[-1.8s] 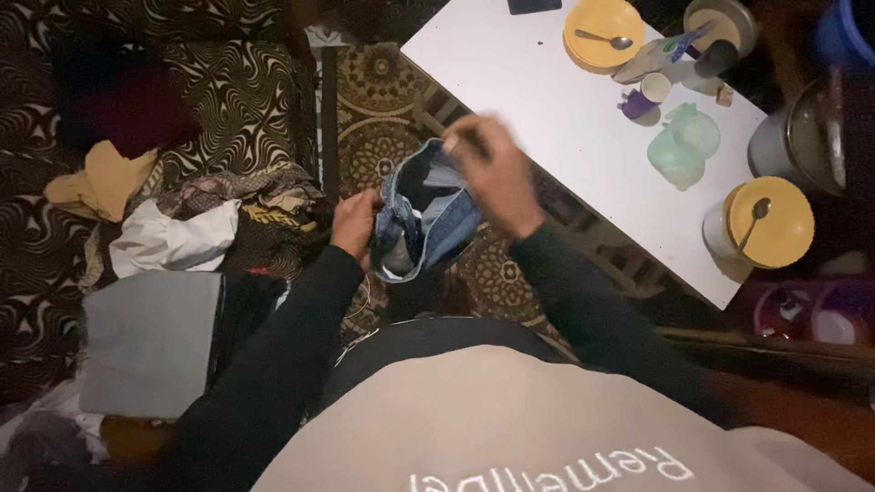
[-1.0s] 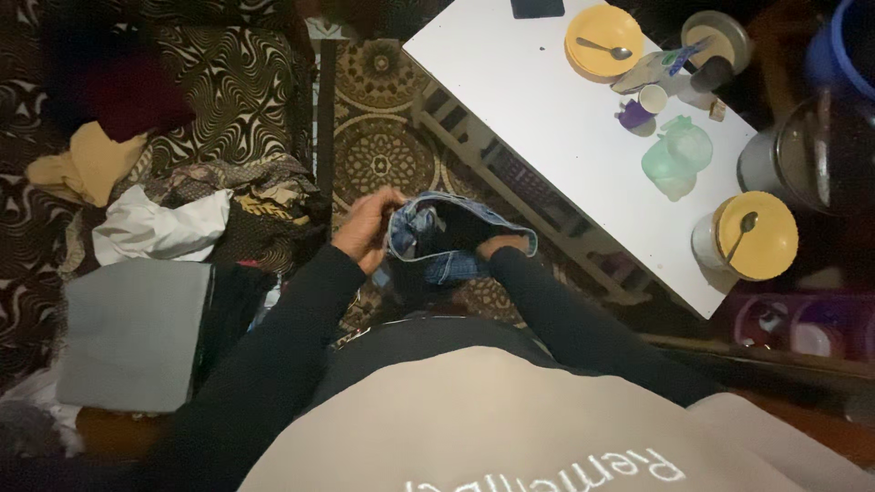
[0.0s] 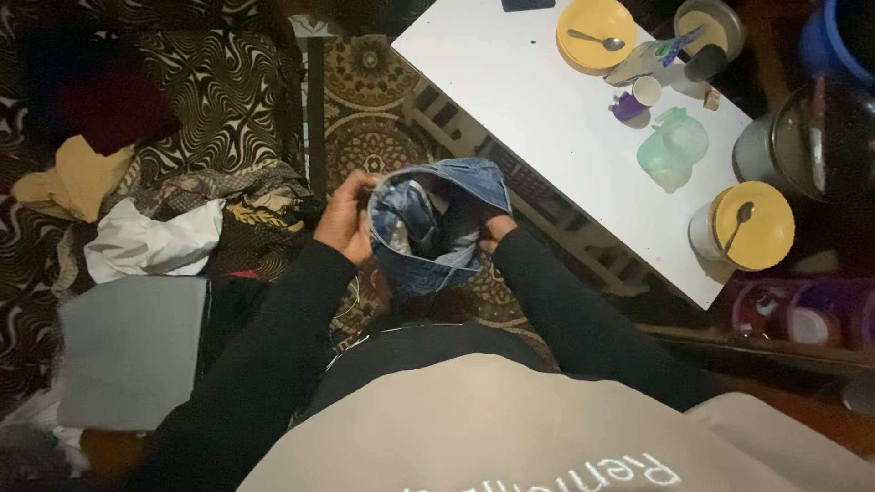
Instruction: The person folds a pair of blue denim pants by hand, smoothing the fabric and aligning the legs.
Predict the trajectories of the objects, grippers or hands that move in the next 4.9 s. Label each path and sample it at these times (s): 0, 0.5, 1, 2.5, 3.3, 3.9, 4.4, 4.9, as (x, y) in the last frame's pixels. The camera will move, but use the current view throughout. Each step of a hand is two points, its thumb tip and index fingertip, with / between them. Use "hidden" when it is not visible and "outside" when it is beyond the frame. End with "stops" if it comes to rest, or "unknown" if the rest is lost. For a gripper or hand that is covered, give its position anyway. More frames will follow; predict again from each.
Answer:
blue denim pants: (432, 225) (416, 223) (445, 249) (420, 235) (412, 237) (410, 234) (403, 234) (400, 231)
left hand: (371, 176)/(382, 182) (318, 196)/(324, 209) (426, 249)/(408, 185) (391, 201)/(401, 200) (367, 188)/(383, 188) (369, 189)/(386, 187) (349, 194)/(360, 194) (347, 196)/(355, 196)
right hand: (474, 184)/(456, 186) (470, 203)/(457, 212) (442, 232)/(443, 239) (454, 198)/(463, 181) (439, 235)/(445, 223) (448, 225)/(454, 216) (460, 215)/(460, 214) (455, 207)/(461, 225)

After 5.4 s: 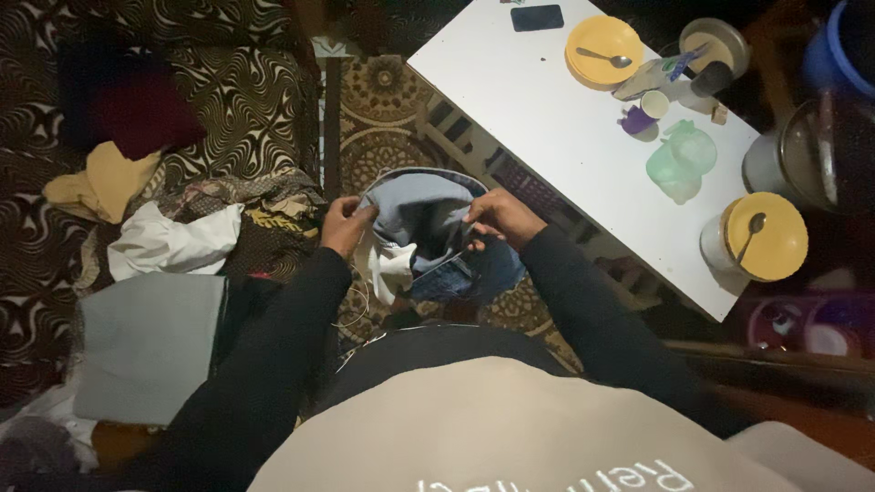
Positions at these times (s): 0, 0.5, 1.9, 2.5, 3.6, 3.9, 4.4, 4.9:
left hand: (372, 209)/(358, 200) (393, 214)/(366, 184) (396, 218)/(399, 214) (410, 187)/(422, 193) (387, 196)/(378, 209) (410, 205)/(382, 202) (410, 238)/(380, 203) (379, 237)/(366, 214)
right hand: (471, 210)/(484, 229) (471, 204)/(479, 221) (484, 196)/(473, 207) (438, 224)/(434, 206) (479, 188)/(469, 195) (481, 185)/(471, 193) (468, 199)/(469, 211) (472, 189)/(464, 203)

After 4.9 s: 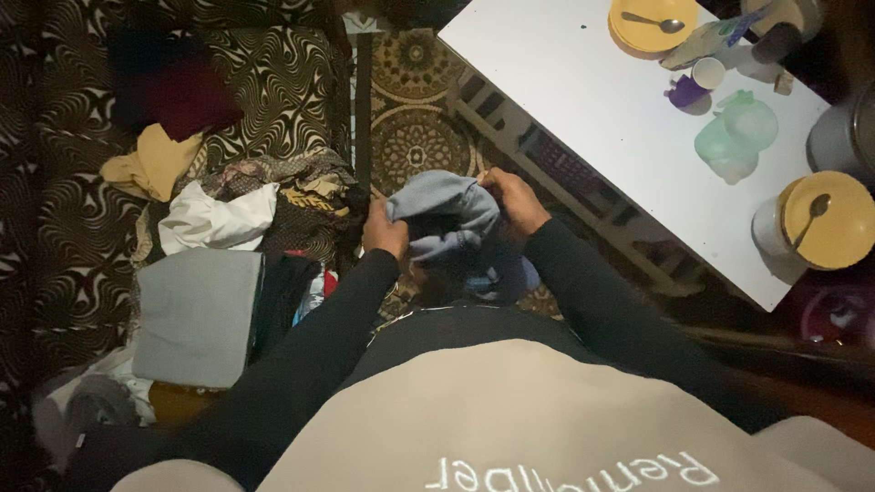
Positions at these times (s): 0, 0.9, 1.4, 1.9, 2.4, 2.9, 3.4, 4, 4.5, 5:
blue denim pants: (448, 230) (436, 221) (437, 225) (433, 211) (431, 211) (432, 206) (458, 214) (446, 210) (437, 211) (437, 211)
left hand: (396, 223)/(384, 200) (393, 210)/(385, 217) (406, 191)/(403, 202) (402, 168)/(423, 170) (394, 167)/(416, 165) (387, 183)/(388, 176) (414, 174)/(401, 178) (407, 174)/(405, 178) (410, 169)/(411, 185) (416, 173)/(419, 190)
right hand: (488, 174)/(480, 188) (468, 209)/(487, 189) (489, 189)/(496, 180) (467, 192)/(473, 181) (460, 207)/(474, 203) (487, 173)/(473, 182) (490, 161)/(467, 166) (476, 196)/(480, 184) (490, 178)/(489, 169) (468, 182)/(449, 186)

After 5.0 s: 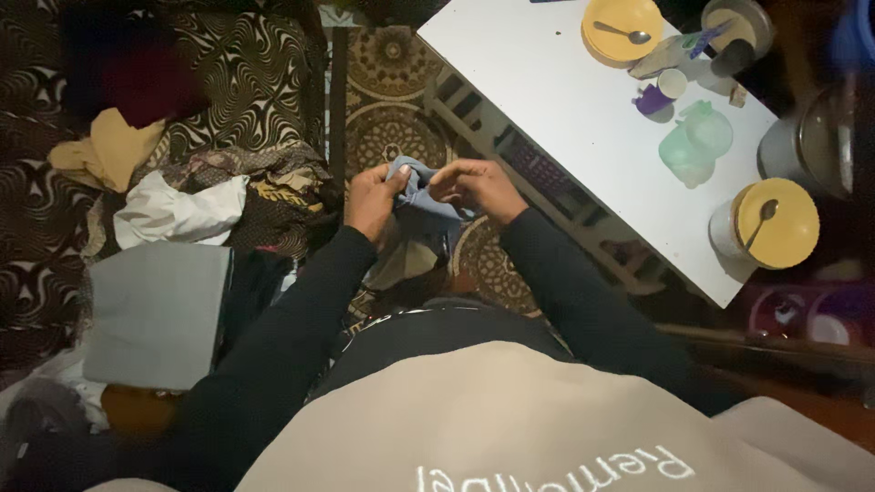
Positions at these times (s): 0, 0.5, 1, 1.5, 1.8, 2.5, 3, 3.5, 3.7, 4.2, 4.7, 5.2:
blue denim pants: (424, 209) (427, 215) (435, 216) (441, 221) (442, 221) (437, 211) (448, 224) (450, 219) (454, 217) (455, 222) (451, 222) (452, 216)
left hand: (404, 171)/(406, 188) (407, 176)/(407, 193) (417, 184)/(415, 198) (431, 188)/(424, 203) (421, 182)/(423, 192) (410, 174)/(393, 171) (447, 198)/(425, 176) (423, 196)/(419, 181) (423, 191)/(422, 180) (438, 189)/(440, 188) (432, 171)/(426, 186) (432, 185)/(420, 181)
right hand: (456, 181)/(438, 184) (444, 205)/(447, 214) (455, 224)/(463, 216) (458, 223)/(476, 228) (457, 224)/(472, 226) (479, 169)/(486, 193) (473, 168)/(492, 196) (473, 180)/(493, 208) (479, 183)/(498, 206) (484, 169)/(491, 187) (486, 187)/(491, 191) (479, 171)/(487, 188)

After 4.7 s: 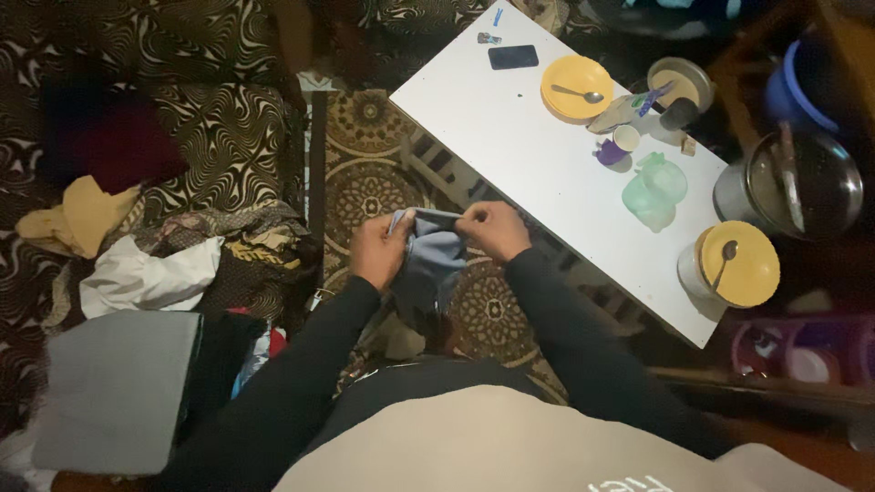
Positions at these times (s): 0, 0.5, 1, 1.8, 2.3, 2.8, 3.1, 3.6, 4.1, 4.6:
blue denim pants: (431, 260) (431, 254) (435, 261) (450, 253) (445, 260) (433, 265) (435, 263) (417, 270) stops
left hand: (411, 214)/(406, 227) (411, 226)/(400, 223) (421, 242)/(410, 214) (429, 238)/(431, 224) (432, 246)/(412, 242) (416, 250)/(405, 248) (425, 234)/(418, 225) (418, 223)/(409, 240) (408, 213)/(403, 236) (415, 215)/(395, 242)
right hand: (461, 226)/(466, 229) (454, 212)/(462, 227) (453, 214)/(470, 230) (465, 210)/(468, 229) (453, 218)/(465, 234) (445, 218)/(455, 234) (455, 218)/(460, 233) (429, 219)/(437, 233) (433, 246)/(439, 247) (433, 241)/(446, 246)

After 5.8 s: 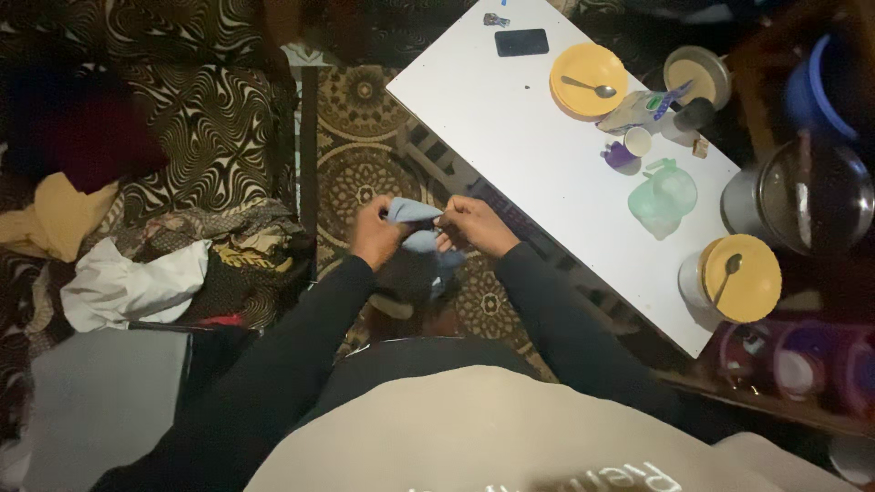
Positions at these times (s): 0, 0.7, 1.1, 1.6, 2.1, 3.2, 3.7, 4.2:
left hand: (413, 224)/(399, 216) (392, 219)/(394, 204) (412, 207)/(405, 193) (406, 199)/(401, 204) (391, 192)/(386, 212) (413, 208)/(403, 224) (385, 195)/(374, 213) (405, 196)/(397, 223)
right hand: (440, 215)/(454, 223) (456, 204)/(465, 216) (456, 198)/(460, 212) (435, 228)/(441, 217) (459, 204)/(463, 193) (430, 235)/(440, 242) (435, 212)/(435, 211) (453, 173)/(444, 191)

